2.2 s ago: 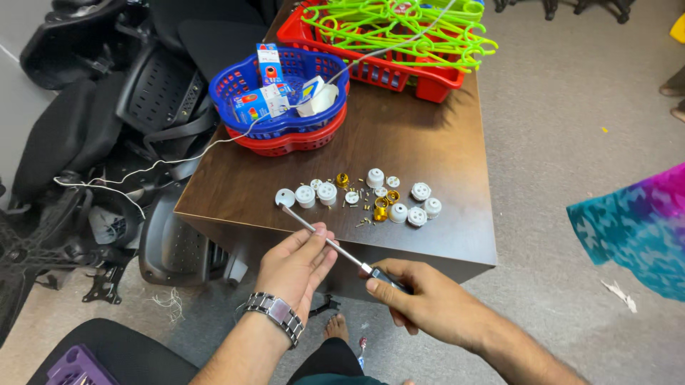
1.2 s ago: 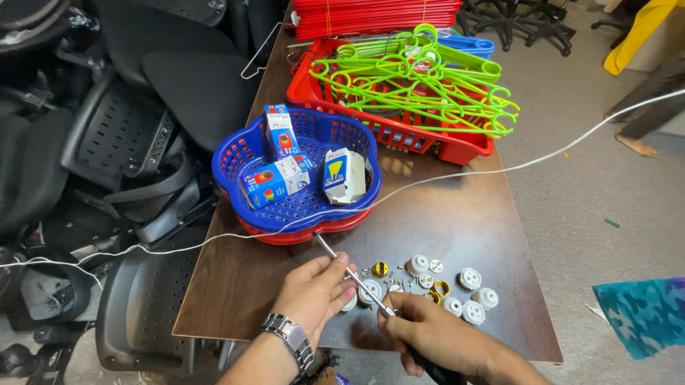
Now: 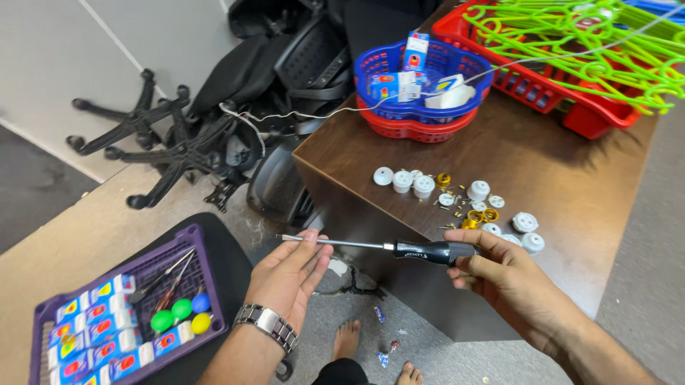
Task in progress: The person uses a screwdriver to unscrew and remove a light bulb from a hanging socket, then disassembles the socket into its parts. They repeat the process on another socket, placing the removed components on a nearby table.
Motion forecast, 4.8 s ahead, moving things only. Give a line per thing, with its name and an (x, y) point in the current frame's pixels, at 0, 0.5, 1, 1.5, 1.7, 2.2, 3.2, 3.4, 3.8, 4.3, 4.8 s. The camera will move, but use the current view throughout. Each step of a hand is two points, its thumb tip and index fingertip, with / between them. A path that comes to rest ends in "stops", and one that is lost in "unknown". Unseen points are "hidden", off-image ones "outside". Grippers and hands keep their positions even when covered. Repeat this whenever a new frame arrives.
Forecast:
black-handled flathead screwdriver: (385, 247) (229, 312) outside outside outside outside outside outside outside outside outside
left hand: (308, 236)/(315, 235) (119, 364)/(141, 352) outside outside outside outside outside outside outside outside outside
right hand: (459, 261)/(443, 238) (310, 258)/(317, 282) outside outside outside outside outside outside outside outside outside

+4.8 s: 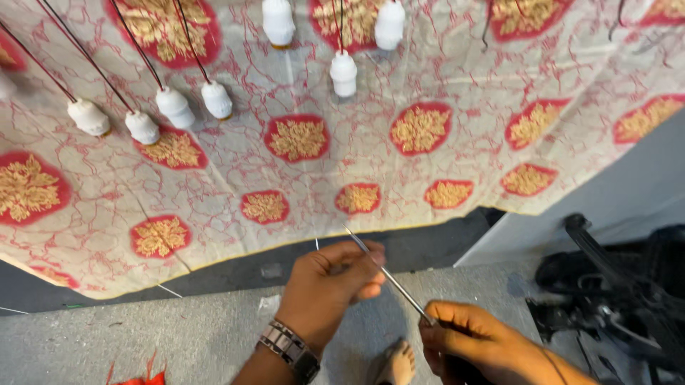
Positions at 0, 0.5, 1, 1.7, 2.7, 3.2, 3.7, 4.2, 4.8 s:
black-handled flathead screwdriver: (426, 317) (439, 229) (460, 138) (471, 77) (474, 56) (490, 40) (491, 31) (484, 39) (476, 49)
white socket cap with red and black wires: (391, 15) (391, 15) (391, 15) (419, 35) (431, 33) (434, 13) (430, 3) (433, 2) (424, 2)
white round socket base with holes: (387, 37) (387, 37) (387, 37) (431, 57) (451, 61) (457, 50) (454, 48) (446, 49) (444, 57)
left hand: (378, 260)/(383, 256) (390, 143)/(391, 143) (396, 83)/(377, 65) (415, 36)/(417, 87) (444, 33)/(435, 44) (465, 11)/(434, 35) (463, 4)/(424, 35) (436, 18)/(444, 35) (441, 7)/(448, 31)
right hand: (423, 333)/(429, 344) (422, 228)/(440, 261) (443, 126)/(425, 125) (445, 59)/(438, 59) (465, 48)/(442, 76) (481, 32)/(453, 59) (485, 11)/(452, 21) (471, 34)/(438, 48) (466, 47)/(435, 67)

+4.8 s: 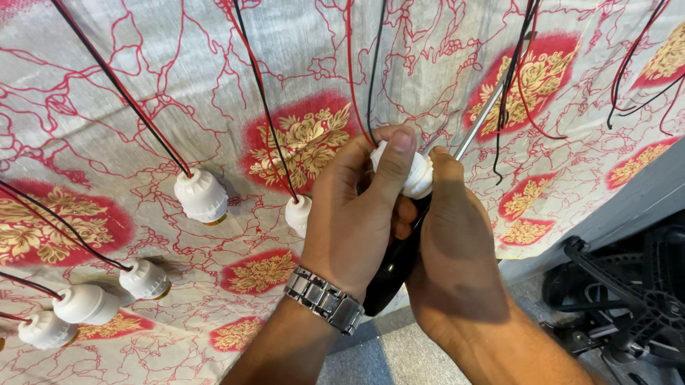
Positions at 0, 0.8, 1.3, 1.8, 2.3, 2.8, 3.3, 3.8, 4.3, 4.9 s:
black-handled flathead screwdriver: (455, 160) (458, 164) (450, 194) (462, 185) (450, 196) (431, 191) (430, 204) (450, 199) (450, 210) (409, 166)
white socket cap with red and black wires: (386, 158) (377, 172) (347, 161) (347, 161) (347, 161) (347, 161) (347, 161) (347, 161) (347, 161) (344, 151)
white round socket base with holes: (418, 178) (420, 183) (402, 200) (416, 194) (405, 191) (386, 185) (411, 185) (402, 203) (373, 227) (333, 228)
small brass socket pins and screws: hidden (394, 225) (393, 228) (388, 233) (382, 244) (376, 254) (368, 244) (381, 248) (392, 251) (366, 247)
left hand: (405, 137)/(415, 141) (329, 142)/(404, 153) (354, 173)/(397, 166) (353, 190)/(383, 175) (368, 186)/(383, 205) (356, 219)/(366, 213) (351, 216)/(356, 216) (356, 208)/(369, 205) (360, 196)/(371, 197) (320, 201)/(328, 194)
right hand: (441, 156)/(409, 187) (432, 157)/(401, 179) (413, 167)/(419, 202) (437, 168)/(422, 196) (428, 183)/(401, 199) (415, 173)/(400, 203) (427, 170)/(397, 194) (424, 183)/(398, 206) (398, 209)/(395, 198) (352, 161)/(364, 134)

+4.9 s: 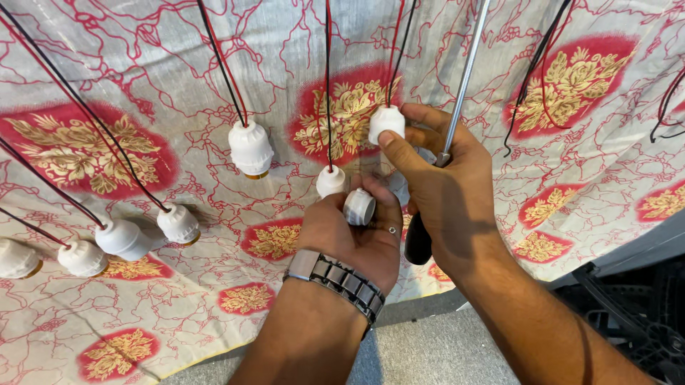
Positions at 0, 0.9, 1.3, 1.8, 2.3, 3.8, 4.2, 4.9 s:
black-handled flathead screwdriver: (445, 152) (502, 174) (516, 171) (504, 201) (500, 244) hidden hidden hidden
white socket cap with red and black wires: (386, 125) (454, 142) (468, 131) (380, 132) (380, 132) hidden hidden hidden
white round socket base with holes: (359, 206) (397, 210) (395, 174) (418, 193) (427, 209) outside hidden hidden
small brass socket pins and screws: (389, 229) (415, 234) (415, 199) (432, 219) (427, 232) outside hidden hidden
left hand: (350, 179)/(359, 173) (387, 198)/(396, 193) (389, 154)/(399, 148) (409, 177)/(418, 168) (422, 197)/(438, 187) outside unknown
right hand: (390, 140)/(404, 117) (480, 127)/(451, 150) (477, 132)/(463, 145) (452, 184)/(457, 183) (443, 233)/(454, 242) unknown

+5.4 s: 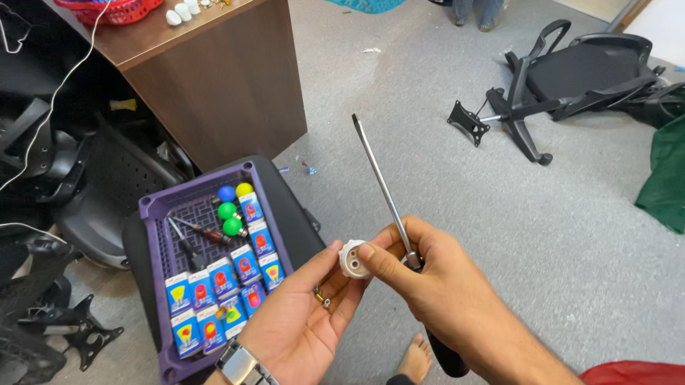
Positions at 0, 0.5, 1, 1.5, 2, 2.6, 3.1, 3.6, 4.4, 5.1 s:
black-handled flathead screwdriver: (411, 255) (470, 118) (439, 42) (380, 0) outside outside outside (234, 10) (237, 9) (241, 8)
white round socket base with holes: (355, 259) (430, 126) (408, 54) (356, 5) outside outside outside (216, 12) (219, 9) (222, 10)
small brass socket pins and screws: (322, 298) (398, 168) (387, 96) (341, 42) (299, 3) (256, 40) (221, 60) (221, 61) hidden hidden
left hand: (331, 252)/(343, 257) (398, 132)/(408, 138) (382, 65)/(395, 72) (333, 18)/(346, 24) outside (243, 30)/(247, 29) (209, 55)/(216, 55) (212, 60)/(216, 60) (206, 46)/(214, 53) (203, 40)/(207, 49)
right hand: (356, 246)/(366, 255) (430, 114)/(440, 136) (406, 37)/(418, 62) outside/(366, 20) outside outside outside/(235, 11) (219, 12)/(227, 24) (222, 8)/(230, 20) (226, 9)/(234, 21)

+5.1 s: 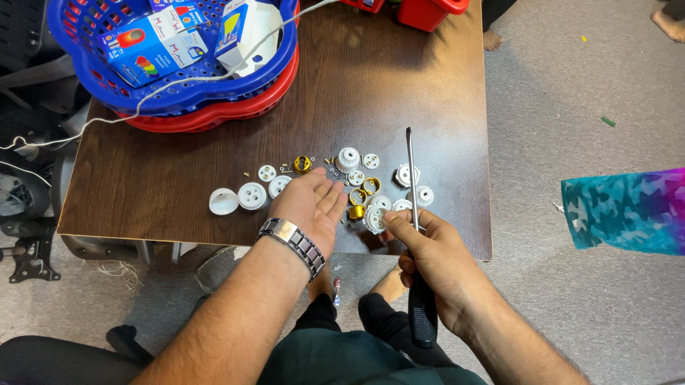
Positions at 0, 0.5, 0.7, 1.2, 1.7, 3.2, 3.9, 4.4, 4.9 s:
black-handled flathead screwdriver: (416, 230) (426, 213) (418, 213) (412, 214) (422, 261) outside hidden hidden hidden
white round socket base with holes: (376, 218) (384, 198) (377, 200) (370, 197) (373, 214) hidden hidden hidden hidden
left hand: (320, 175)/(324, 170) (347, 189)/(351, 180) (363, 197)/(367, 190) (355, 203)/(360, 191) (332, 235)/(341, 222) unknown
right hand: (387, 213)/(385, 228) (394, 199)/(392, 209) (386, 198)/(385, 209) (388, 207)/(381, 201) (386, 249)/(381, 251) unknown

